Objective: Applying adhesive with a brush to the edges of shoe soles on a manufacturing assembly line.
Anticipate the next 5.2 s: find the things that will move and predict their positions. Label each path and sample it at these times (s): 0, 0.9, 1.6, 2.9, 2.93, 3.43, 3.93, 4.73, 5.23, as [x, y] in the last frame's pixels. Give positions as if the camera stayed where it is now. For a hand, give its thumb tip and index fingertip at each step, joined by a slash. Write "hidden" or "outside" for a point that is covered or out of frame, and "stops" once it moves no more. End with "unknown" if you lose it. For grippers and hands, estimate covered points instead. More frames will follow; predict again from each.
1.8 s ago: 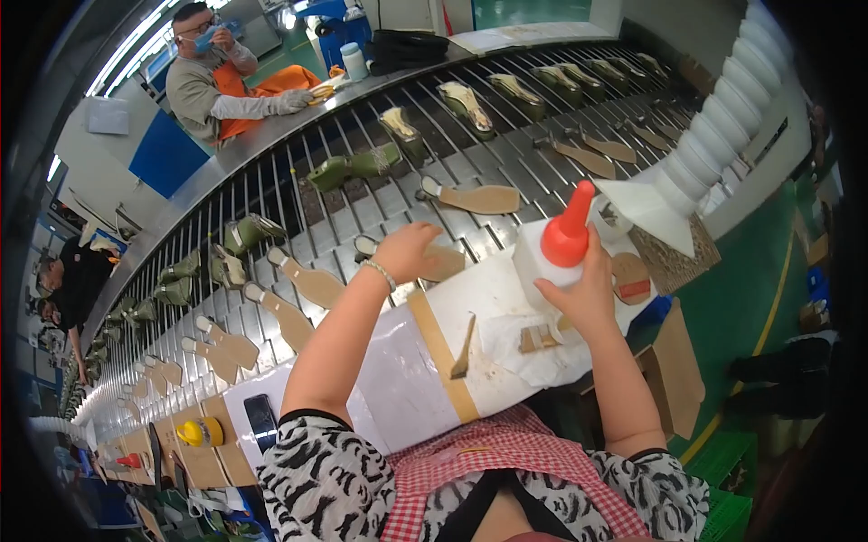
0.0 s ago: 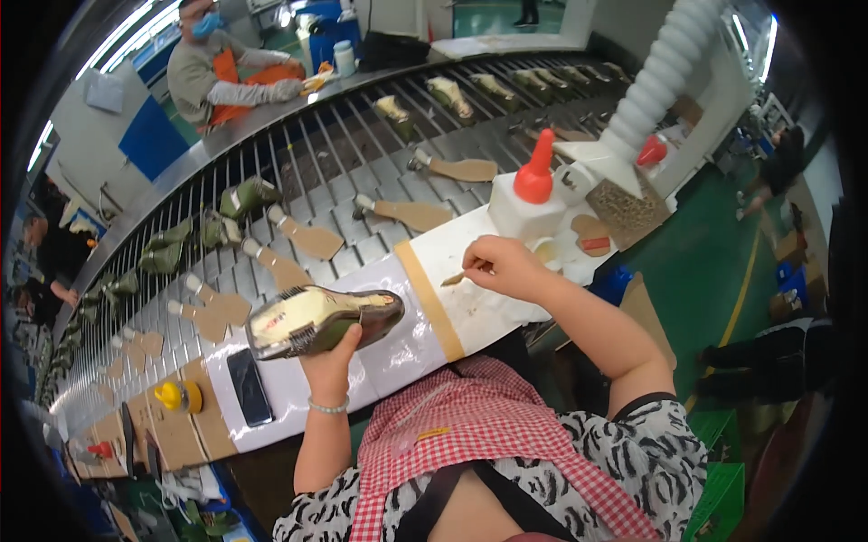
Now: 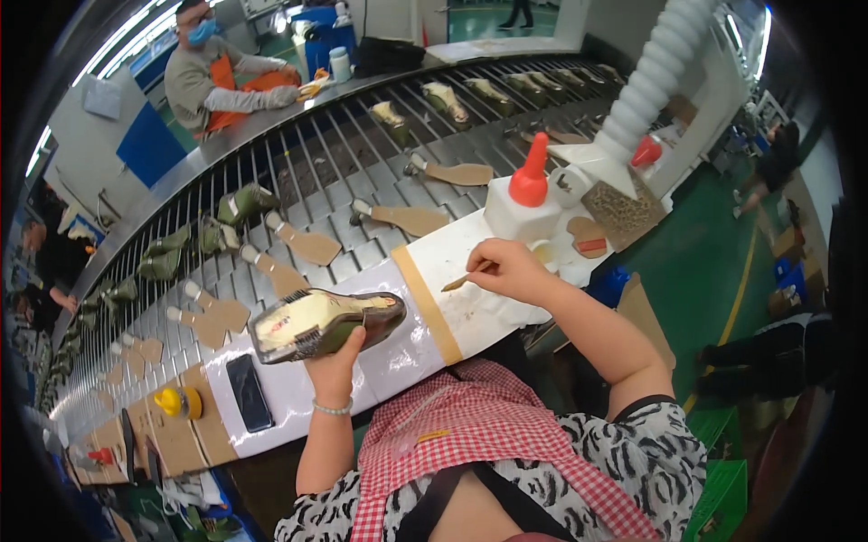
wooden-handled glue brush: [464, 279] [543, 251] [545, 249] [545, 247] [545, 248] [558, 246] [582, 240] [481, 351] [477, 340]
metallic shoe on green last: [328, 324] [375, 318] [384, 318] [391, 312] [391, 310] [410, 329] [439, 348] [437, 350] [414, 347]
left hand: [362, 330]/[334, 306] [423, 322]/[398, 291] [427, 320]/[404, 290] [431, 316]/[410, 278] [431, 316]/[410, 277] [450, 331]/[409, 285] [453, 346]/[419, 309] [457, 360]/[420, 318] [440, 353]/[419, 309]
right hand: [478, 275]/[477, 269] [544, 249]/[548, 246] [545, 247]/[547, 243] [549, 245]/[552, 241] [551, 245]/[553, 241] [567, 238]/[567, 243] [590, 239]/[582, 240] [480, 351]/[478, 341] [482, 336]/[479, 325]

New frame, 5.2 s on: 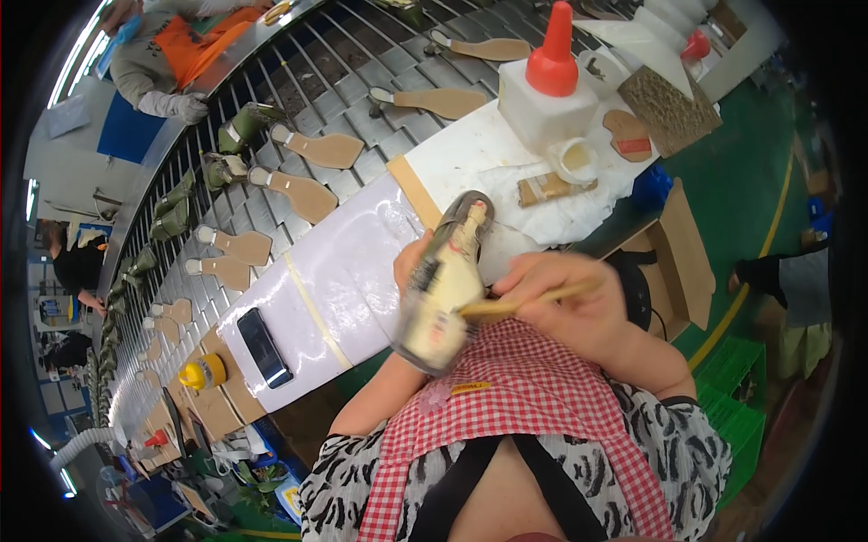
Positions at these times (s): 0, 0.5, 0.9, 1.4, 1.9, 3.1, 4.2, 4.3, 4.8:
wooden-handled glue brush: [522, 301] [522, 233] [520, 281] [526, 270] [556, 235] [482, 187] [561, 147] [568, 165] [563, 171]
metallic shoe on green last: [445, 285] [461, 277] [464, 286] [470, 292] [431, 256] [334, 31] stops
metallic shoe on green last: [224, 169] [224, 169] [224, 169] [224, 169] [224, 169] [224, 169] [262, 290] [296, 296] [338, 310]
left hand: [476, 292]/[448, 243] [463, 307]/[470, 258] [472, 323]/[479, 274] [477, 328]/[485, 278] [408, 249]/[433, 226] [279, 93]/[271, 89] [201, 236]/[219, 246] [235, 238]/[253, 249] [337, 294]/[321, 282]
right hand: [530, 304]/[525, 287] [536, 228]/[527, 220] [515, 288]/[514, 276] [518, 289]/[521, 277] [552, 247]/[551, 234] [484, 196]/[481, 184] [569, 150]/[573, 142] [569, 163]/[574, 155] [566, 170]/[570, 164]

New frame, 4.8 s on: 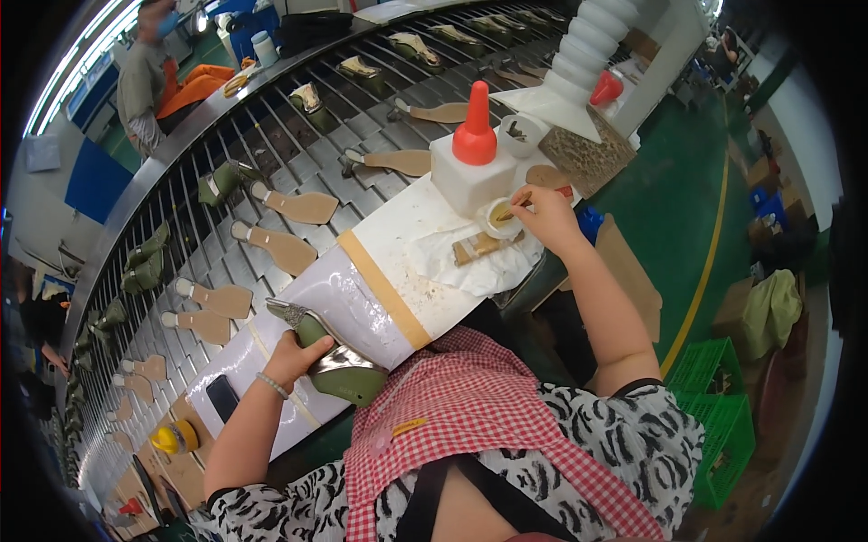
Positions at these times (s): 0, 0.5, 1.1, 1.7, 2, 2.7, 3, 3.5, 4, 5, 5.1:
wooden-handled glue brush: [513, 211] [529, 202] [538, 214] [447, 322] [450, 323] [468, 294] [443, 302] [436, 338] [432, 343] [423, 265] [422, 258]
metallic shoe on green last: [330, 355] [332, 330] [348, 313] [405, 335] [409, 337] [354, 313] [389, 335] [398, 342] [398, 350] [274, 119] [281, 119]
left hand: [331, 336]/[310, 332] [315, 324]/[320, 308] [368, 313]/[349, 277] [419, 340]/[381, 311] [420, 340]/[386, 313] [358, 342]/[361, 285] [384, 365]/[401, 314] [397, 377]/[413, 327] [398, 384]/[411, 332] [285, 123]/[270, 116] [290, 122]/[274, 117]
right hand: [515, 210]/[517, 205] [528, 197]/[529, 199] [548, 211]/[542, 214] [446, 328]/[442, 319] [445, 333]/[442, 324] [469, 298]/[461, 283] [445, 304]/[439, 293] [428, 342]/[428, 331] [430, 351]/[430, 341] [425, 270]/[421, 260] [421, 266]/[417, 256]

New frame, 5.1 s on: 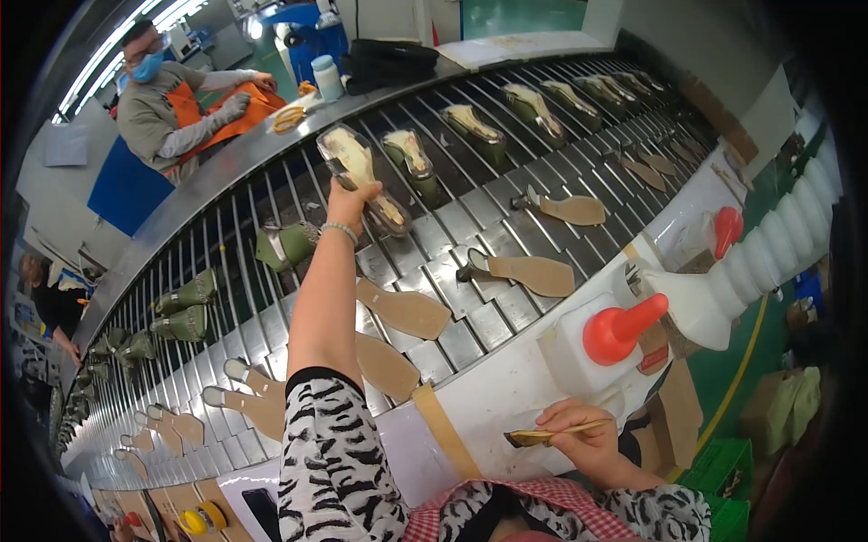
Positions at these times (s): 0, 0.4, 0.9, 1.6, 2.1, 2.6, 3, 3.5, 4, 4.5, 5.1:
wooden-handled glue brush: [553, 432] [540, 425] [566, 450] [600, 396] [604, 395] [616, 376] [620, 455] outside outside [553, 520] outside
metallic shoe on green last: [287, 244] [312, 235] [307, 235] [384, 490] [414, 488] [448, 521] [474, 517] [476, 524] [471, 523] [426, 524] [462, 539]
left hand: [375, 185]/[352, 170] [297, 215]/[298, 184] [299, 253]/[277, 219] [405, 512]/[390, 466] [463, 491]/[431, 458] [496, 522]/[446, 488] [497, 523]/[454, 490] [490, 522]/[461, 513] [493, 529]/[453, 510] [410, 534]/[424, 491] outside/[481, 535]
right hand: [551, 439]/[549, 429] [536, 438]/[535, 426] [567, 455]/[564, 446] [604, 397]/[608, 388] [607, 399]/[612, 391] [624, 371]/[617, 372] [632, 455]/[619, 446] outside outside [572, 519]/[559, 512] outside

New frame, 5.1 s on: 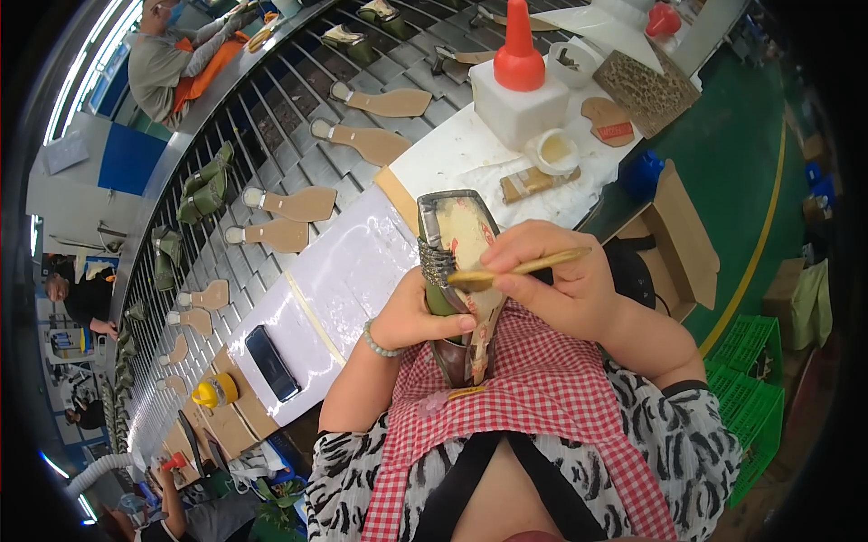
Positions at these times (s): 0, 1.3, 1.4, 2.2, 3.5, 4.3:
wooden-handled glue brush: [515, 270] [516, 280] [515, 281] [520, 288] [509, 241] [487, 315]
metallic shoe on green last: [461, 285] [471, 292] [471, 293] [471, 297] [466, 304] [455, 313]
left hand: [473, 323]/[479, 271] [479, 330]/[485, 287] [480, 331]/[486, 287] [479, 336]/[486, 291] [475, 329]/[432, 250] [465, 340]/[424, 263]
right hand: [504, 277]/[503, 261] [502, 282]/[509, 271] [502, 285]/[508, 274] [511, 293]/[512, 277] [509, 244]/[504, 232] [478, 314]/[478, 310]

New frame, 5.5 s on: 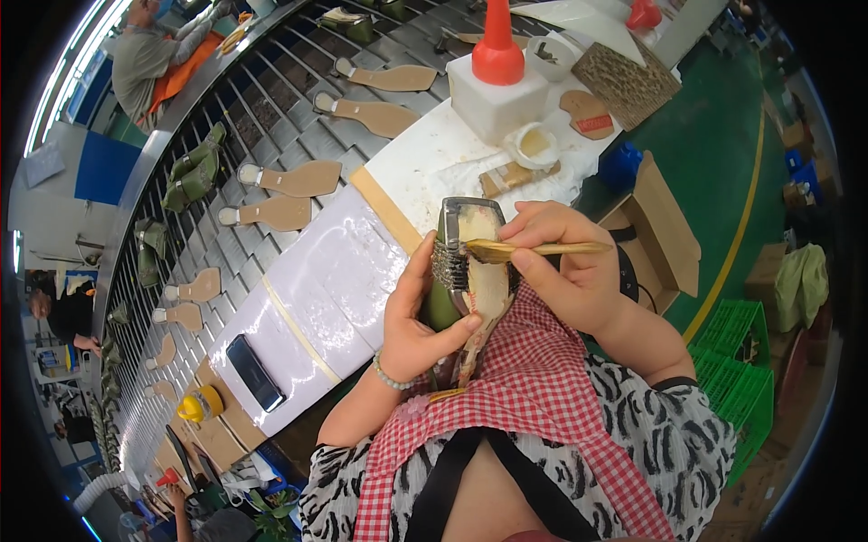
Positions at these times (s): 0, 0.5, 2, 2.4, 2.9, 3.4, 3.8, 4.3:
wooden-handled glue brush: [532, 249] [496, 294] [440, 168] [452, 170] [548, 135] [532, 162] [526, 161] [552, 160]
metallic shoe on green last: [469, 289] [449, 284] [286, 64] stops
metallic shoe on green last: [191, 184] [191, 184] [191, 184] [197, 189] [153, 197] [241, 279] [305, 264] [353, 294]
left hand: [479, 318]/[433, 233] [456, 307]/[409, 229] [202, 181]/[202, 164] [193, 207]/[191, 191] [147, 226]/[147, 216] [264, 292]/[250, 248] [370, 269]/[330, 231] [361, 267]/[358, 240]
right hand: [518, 259]/[516, 246] [488, 298]/[487, 288] [440, 181]/[437, 165] [457, 172]/[454, 163] [549, 142]/[554, 132] [536, 160]/[539, 153] [536, 162]/[538, 153] [561, 150]/[558, 158]

